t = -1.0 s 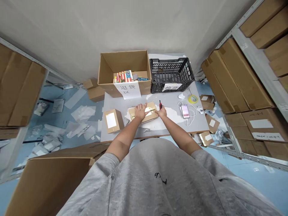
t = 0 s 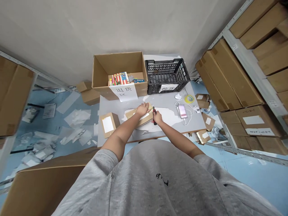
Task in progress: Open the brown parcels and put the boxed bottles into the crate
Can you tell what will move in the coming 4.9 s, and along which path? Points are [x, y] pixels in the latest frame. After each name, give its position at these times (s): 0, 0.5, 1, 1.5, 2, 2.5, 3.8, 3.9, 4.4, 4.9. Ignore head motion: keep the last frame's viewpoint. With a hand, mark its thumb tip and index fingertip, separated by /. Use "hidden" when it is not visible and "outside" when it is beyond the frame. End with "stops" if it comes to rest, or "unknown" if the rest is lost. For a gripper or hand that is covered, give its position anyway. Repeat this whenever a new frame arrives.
red and black utility knife: [154, 116] [153, 115] [158, 111] [159, 114] [161, 117] [161, 117] [161, 116] stops
left hand: [151, 110]/[148, 104] [150, 107]/[148, 104] [150, 111]/[148, 104] [154, 117]/[150, 110] [156, 119]/[151, 112] [156, 120]/[152, 114] [154, 114]/[154, 113] [154, 114]/[154, 114] [152, 113]/[150, 113] [152, 114]/[150, 113]

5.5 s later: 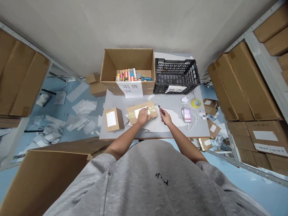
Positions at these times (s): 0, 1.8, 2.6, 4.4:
red and black utility knife: [162, 115] [162, 108] [164, 114] [143, 117]
right hand: [160, 113]/[160, 110] [158, 110]/[160, 109] [159, 112]/[162, 113] [143, 120]/[140, 116]

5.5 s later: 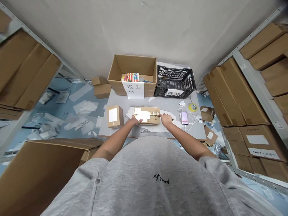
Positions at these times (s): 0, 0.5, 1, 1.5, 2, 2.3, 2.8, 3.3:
red and black utility knife: [165, 117] [167, 118] [168, 118] [164, 118] [163, 117] [161, 122] [159, 120] [159, 121]
left hand: [143, 120]/[132, 116] [142, 120]/[131, 117] [143, 120]/[137, 115] [155, 116]/[156, 108] [155, 116]/[156, 109] [157, 115]/[158, 108] stops
right hand: [163, 118]/[160, 117] [166, 119]/[162, 117] [165, 119]/[165, 118] [158, 118]/[161, 119] [158, 119]/[162, 118] [162, 118]/[160, 120] [159, 117]/[157, 119] [160, 117]/[158, 119]

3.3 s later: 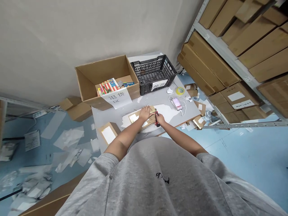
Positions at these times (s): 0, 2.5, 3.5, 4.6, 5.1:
red and black utility knife: [157, 118] [161, 116] [157, 111] stops
left hand: [154, 113]/[150, 107] [156, 115]/[154, 116] [144, 123]/[137, 112] [143, 109]/[138, 103] [135, 114]/[123, 116]

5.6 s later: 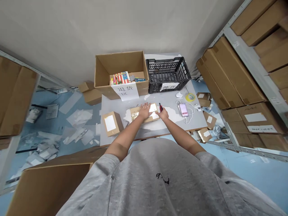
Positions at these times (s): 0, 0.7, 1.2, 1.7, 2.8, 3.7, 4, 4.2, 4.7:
red and black utility knife: [159, 114] [157, 117] [156, 116] [164, 111] [164, 116] stops
left hand: [151, 112]/[150, 103] [154, 111]/[151, 104] [154, 107]/[151, 105] [155, 113]/[152, 103] [159, 118]/[155, 112] [159, 119]/[156, 113] [159, 115]/[155, 112] stops

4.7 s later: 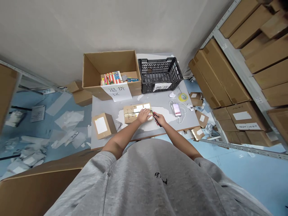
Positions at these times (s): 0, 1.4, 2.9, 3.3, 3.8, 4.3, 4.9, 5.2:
red and black utility knife: [157, 118] [156, 109] [157, 111] stops
left hand: [152, 114]/[151, 113] [134, 115]/[132, 115] [132, 116]/[126, 107] [119, 113]/[118, 111] [126, 116]/[123, 107] [126, 103]/[125, 103] [131, 106]/[130, 107] [131, 106]/[130, 108]
right hand: [155, 116]/[154, 112] [155, 109]/[154, 105] [145, 116]/[150, 105] [156, 110]/[158, 106] [149, 115]/[153, 108] [146, 118]/[151, 108] [146, 121]/[148, 106] [147, 125]/[146, 108]

